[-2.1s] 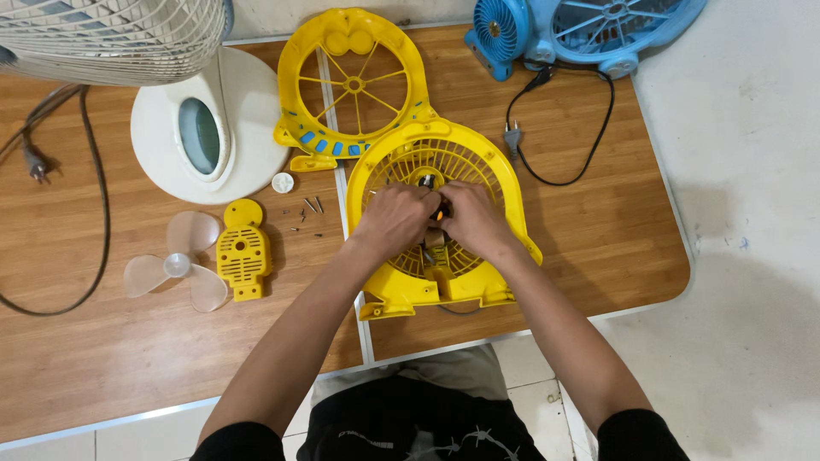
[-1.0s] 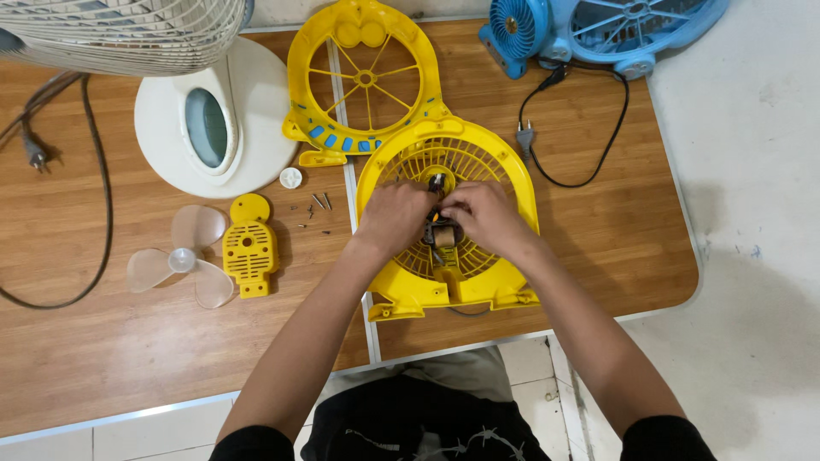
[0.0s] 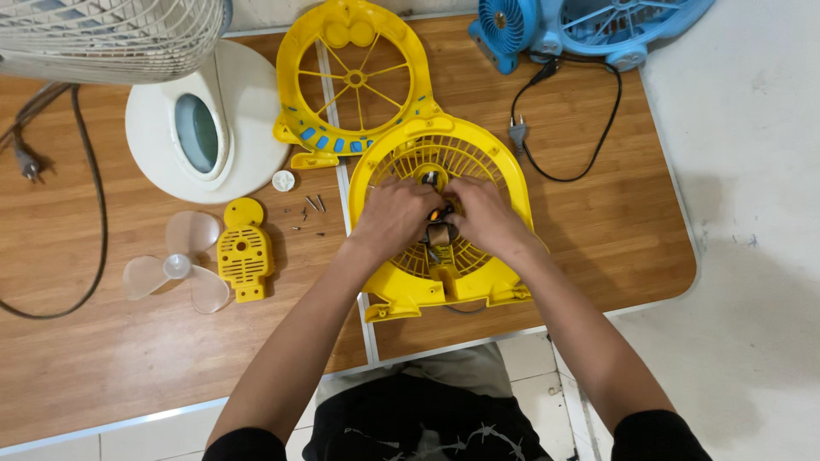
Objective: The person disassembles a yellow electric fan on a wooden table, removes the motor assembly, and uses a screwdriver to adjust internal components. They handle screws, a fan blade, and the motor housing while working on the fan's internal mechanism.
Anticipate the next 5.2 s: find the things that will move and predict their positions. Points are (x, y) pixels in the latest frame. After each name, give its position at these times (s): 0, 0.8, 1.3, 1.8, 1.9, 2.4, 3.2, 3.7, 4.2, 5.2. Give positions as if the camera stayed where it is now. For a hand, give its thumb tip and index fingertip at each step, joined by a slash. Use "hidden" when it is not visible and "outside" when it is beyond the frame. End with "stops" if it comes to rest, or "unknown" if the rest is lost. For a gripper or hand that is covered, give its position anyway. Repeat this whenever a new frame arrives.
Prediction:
black screwdriver with orange cap: (428, 211) (431, 211) (425, 211) (416, 194) (415, 193) (413, 191) (426, 210) (432, 212) (431, 214) (441, 211)
left hand: (432, 216)/(436, 208) (427, 214)/(429, 207) (414, 210)/(422, 202) (423, 196)/(424, 185) (420, 197)/(425, 182) (421, 193)/(425, 182) (435, 226)/(432, 206) (443, 233)/(426, 211) (438, 214)/(431, 209) (440, 212)/(433, 205)
right hand: (449, 219)/(449, 193) (438, 235)/(443, 203) (438, 225)/(441, 201) (437, 236)/(434, 200) (439, 227)/(436, 199) (438, 217)/(442, 202) (444, 225)/(446, 197) (445, 221)/(446, 202) (443, 220)/(444, 205) (443, 227)/(453, 202)

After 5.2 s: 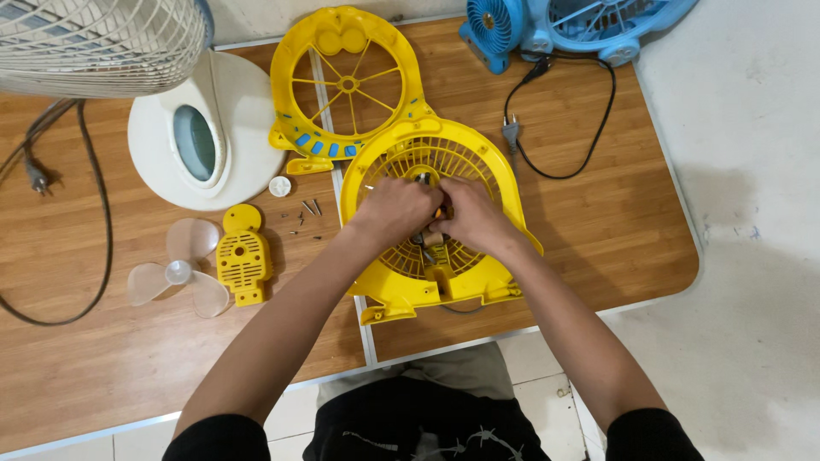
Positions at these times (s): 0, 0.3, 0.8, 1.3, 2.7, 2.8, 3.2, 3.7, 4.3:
black screwdriver with orange cap: (432, 211) (405, 201) (398, 206) stops
left hand: (430, 212)/(424, 206) (406, 205)/(409, 200) (396, 208)/(396, 206) (395, 209)/(396, 210) (398, 209)/(397, 209) (398, 209)/(398, 209) (397, 211)/(397, 210) (400, 210)/(396, 215) (399, 211)/(397, 216)
right hand: (433, 228)/(442, 203) (436, 215)/(432, 207) (432, 232)/(433, 211) (434, 235)/(435, 206) (433, 235)/(440, 219) (434, 230)/(438, 214) (431, 215)/(440, 216) (430, 226)/(435, 205) (432, 235)/(433, 206)

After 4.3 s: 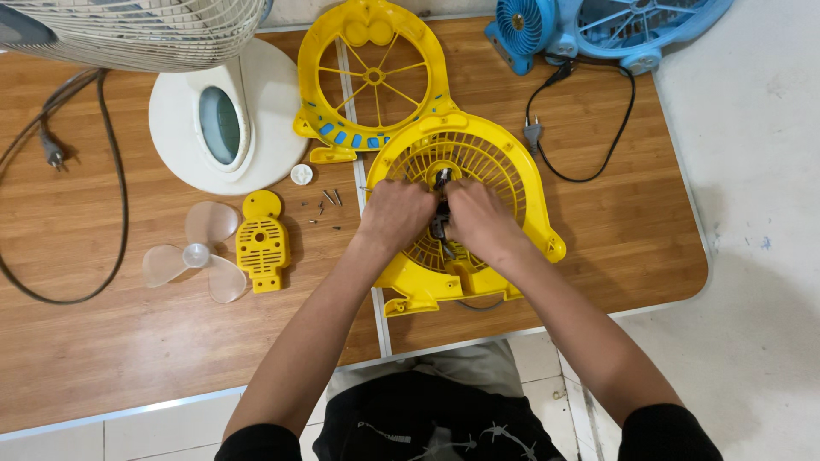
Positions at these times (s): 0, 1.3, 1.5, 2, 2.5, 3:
black screwdriver with orange cap: (422, 200) (423, 201) (424, 201) (440, 178) (424, 178) (426, 186)
left hand: (422, 205)/(418, 210) (422, 206)/(420, 209) (421, 209)/(421, 209) (443, 192)/(447, 156) (435, 192)/(435, 161) (434, 199)/(438, 170)
right hand: (454, 230)/(456, 202) (452, 232)/(459, 211) (453, 229)/(454, 207) (447, 206)/(456, 203) (453, 212)/(448, 203) (443, 219)/(439, 197)

